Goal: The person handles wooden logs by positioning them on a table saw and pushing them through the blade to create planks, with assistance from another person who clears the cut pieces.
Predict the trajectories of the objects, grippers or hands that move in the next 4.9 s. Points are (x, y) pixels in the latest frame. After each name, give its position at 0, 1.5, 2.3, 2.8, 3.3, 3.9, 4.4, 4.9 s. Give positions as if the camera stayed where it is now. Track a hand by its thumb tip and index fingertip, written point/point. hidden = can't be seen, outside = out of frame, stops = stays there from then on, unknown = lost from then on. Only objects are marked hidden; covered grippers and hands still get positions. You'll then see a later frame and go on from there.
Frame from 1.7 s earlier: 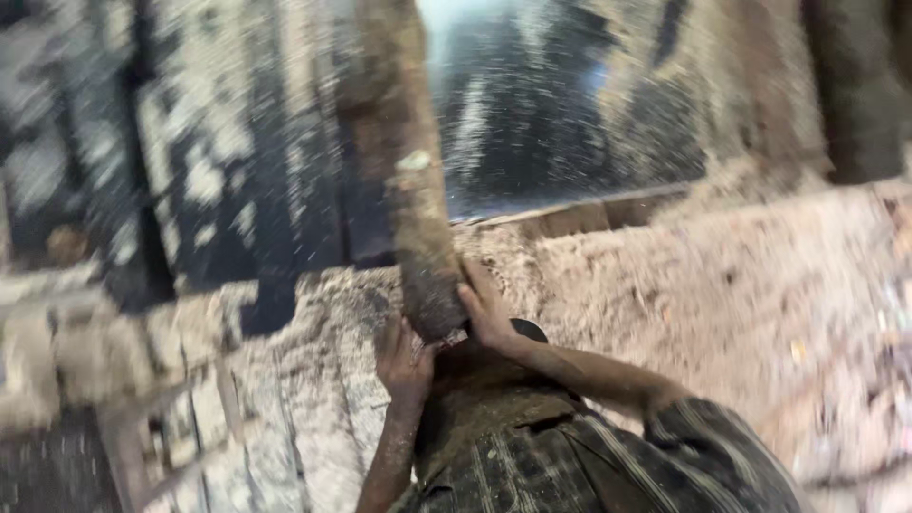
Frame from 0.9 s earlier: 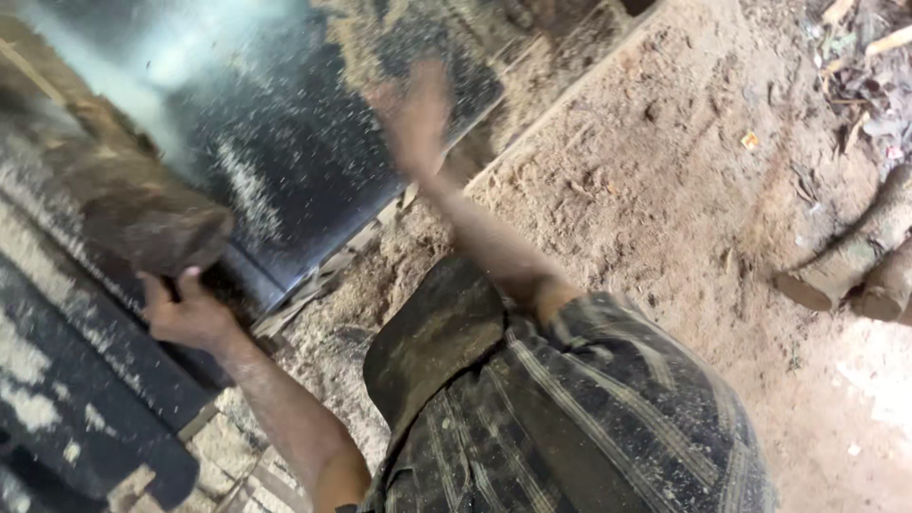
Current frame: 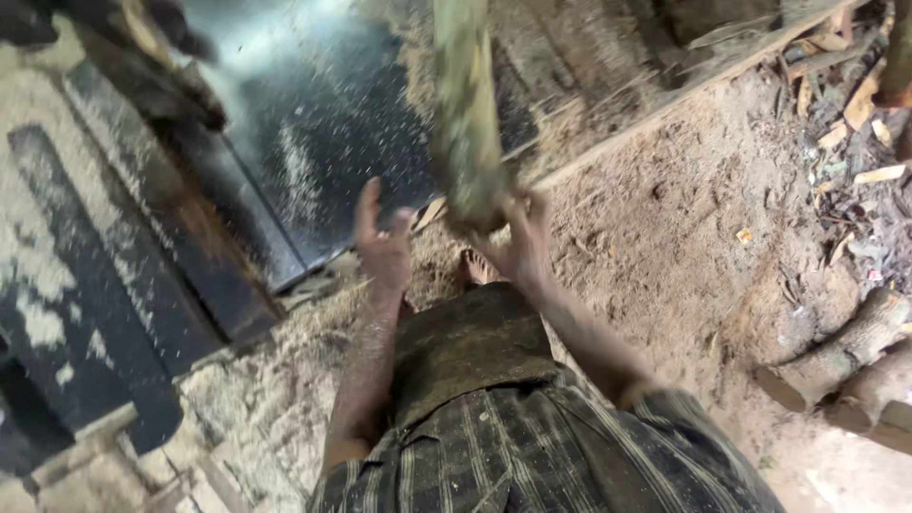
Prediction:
straight olive-green log: (467, 114) (365, 315) (336, 285) (310, 240) (269, 206) (231, 166) (208, 129) (176, 34)
left hand: (396, 208)/(365, 184) (454, 446)/(437, 405) (426, 402)/(400, 367) (397, 353)/(378, 326) (357, 279)/(340, 271) (310, 193)/(294, 200) (265, 176)/(267, 170) (280, 195)/(241, 186)
right hand: (474, 227)/(498, 197) (420, 423)/(434, 336) (395, 386)/(405, 302) (368, 337)/(378, 260) (321, 245)/(332, 191) (286, 126)/(286, 111) (266, 59)/(260, 55) outside

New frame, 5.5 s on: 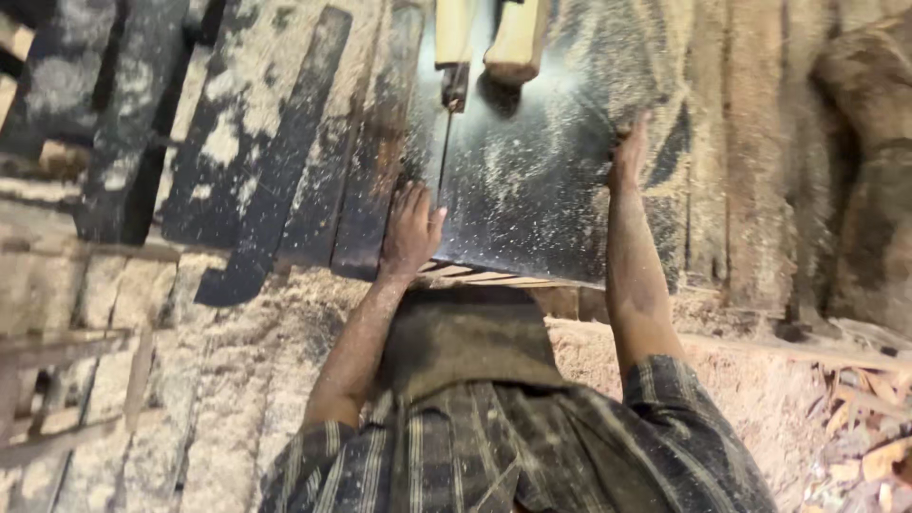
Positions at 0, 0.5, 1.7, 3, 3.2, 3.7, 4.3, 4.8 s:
slim log with pale lichen patches: hidden (561, 214) (419, 388) (435, 344) (441, 317) (447, 272) (458, 197) (446, 207)
dark metal saw guide with hooked end: (281, 157) (281, 157) (281, 157) (281, 157) (281, 157) (281, 157) (281, 157) (339, 251)
left hand: (442, 211)/(428, 189) (455, 305)/(438, 275) outside outside/(399, 444) (427, 483)/(394, 404) (440, 376)/(409, 306) (355, 301)/(300, 263) (322, 418)/(308, 397)
right hand: (648, 107)/(629, 122) (537, 249)/(593, 198) outside/(438, 491) (392, 505)/(454, 418) (398, 464)/(459, 381) (419, 358)/(475, 285) (474, 195)/(493, 176) (434, 304)/(439, 270)

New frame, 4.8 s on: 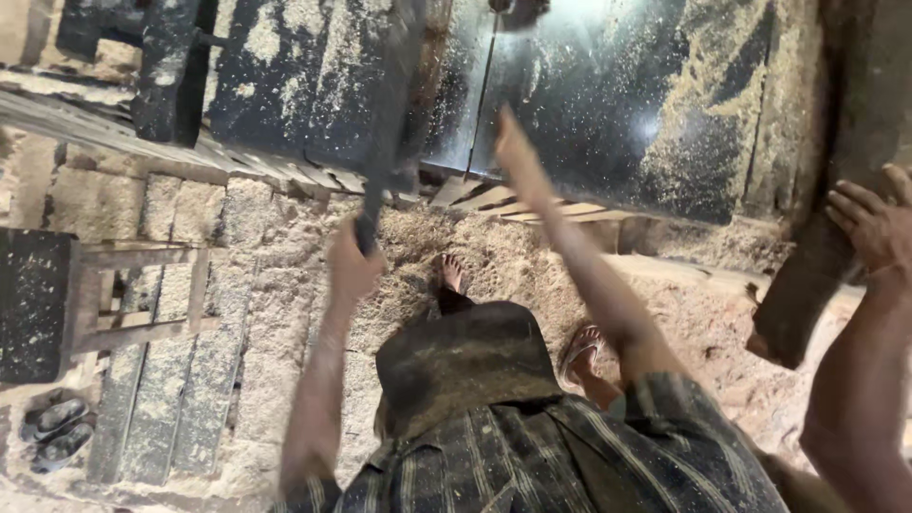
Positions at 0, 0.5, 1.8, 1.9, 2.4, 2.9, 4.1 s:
slim log with pale lichen patches: (522, 14) (522, 14) (447, 249) (444, 250) (459, 237) (461, 192) (470, 56)
dark metal saw guide with hooked end: (392, 107) (436, 136) hidden hidden (442, 147) (442, 147) (410, 81)
curved brown log with yellow scars: (848, 178) (848, 178) (848, 178) (848, 178) (848, 178) (848, 178) (851, 281)
left hand: (380, 250)/(366, 230) (447, 298)/(418, 265) (431, 446)/(401, 372) (430, 448)/(402, 373) (439, 439)/(412, 361) (444, 391)/(416, 318) (426, 125)/(408, 88)
right hand: (499, 133)/(504, 102) (433, 184)/(431, 180) (405, 314)/(475, 255) (406, 315)/(475, 255) (420, 308)/(488, 253) (432, 288)/(492, 233) (767, 328)/(758, 318)

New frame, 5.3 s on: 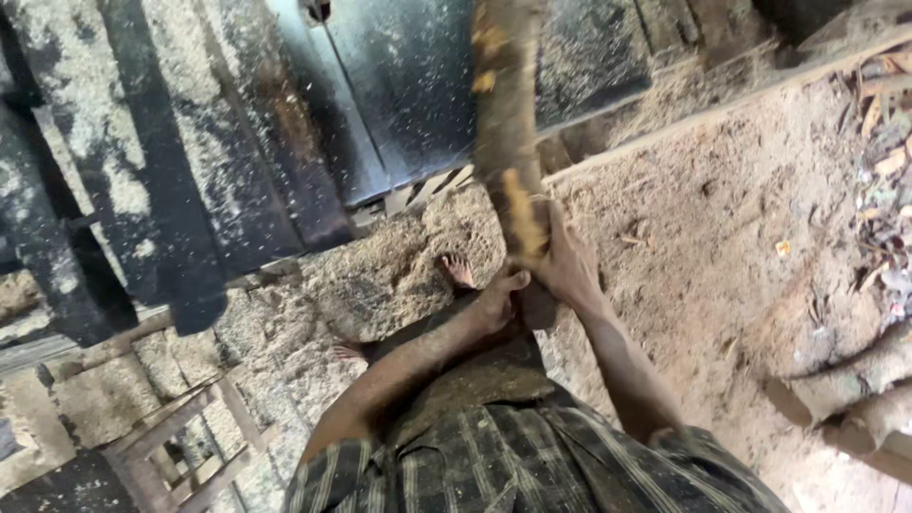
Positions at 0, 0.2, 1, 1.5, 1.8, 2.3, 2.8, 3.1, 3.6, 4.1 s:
curved brown log with yellow scars: (509, 150) (518, 171) (375, 121) (308, 40) (306, 87) (371, 183) (367, 171) (327, 124) (292, 28) outside
left hand: (534, 280)/(541, 252) (533, 285)/(555, 280) (353, 251)/(361, 214) (290, 132)/(310, 121) (336, 243)/(308, 173) (455, 321)/(399, 264) (453, 327)/(403, 262) (427, 286)/(381, 225) (398, 202)/(354, 154) (382, 140)/(350, 99)
right hand: (513, 254)/(553, 199) (518, 242)/(550, 181) (357, 170)/(400, 138) (296, 63)/(334, 38) (314, 160)/(344, 105) (419, 270)/(437, 220) (421, 298)/(454, 217) (399, 260)/(422, 179) (368, 177)/(385, 92) (358, 112)/(374, 32)

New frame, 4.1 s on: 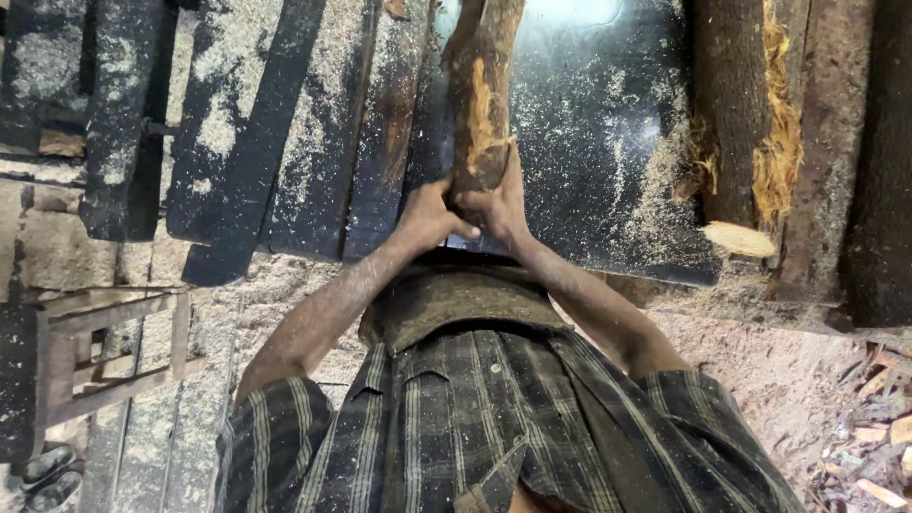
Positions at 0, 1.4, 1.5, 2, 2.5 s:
thick dark log with exposed yellow wood: (744, 125) (705, 208) (690, 220) (581, 278) (539, 331)
left hand: (474, 236)/(460, 181) (460, 261)/(446, 232) (493, 277)/(484, 254) (494, 357)/(516, 348) (459, 439)/(487, 412)
right hand: (465, 200)/(512, 137) (689, 190)/(730, 174) (650, 211)/(708, 184) (607, 317)/(681, 310) (524, 442)/(535, 369)

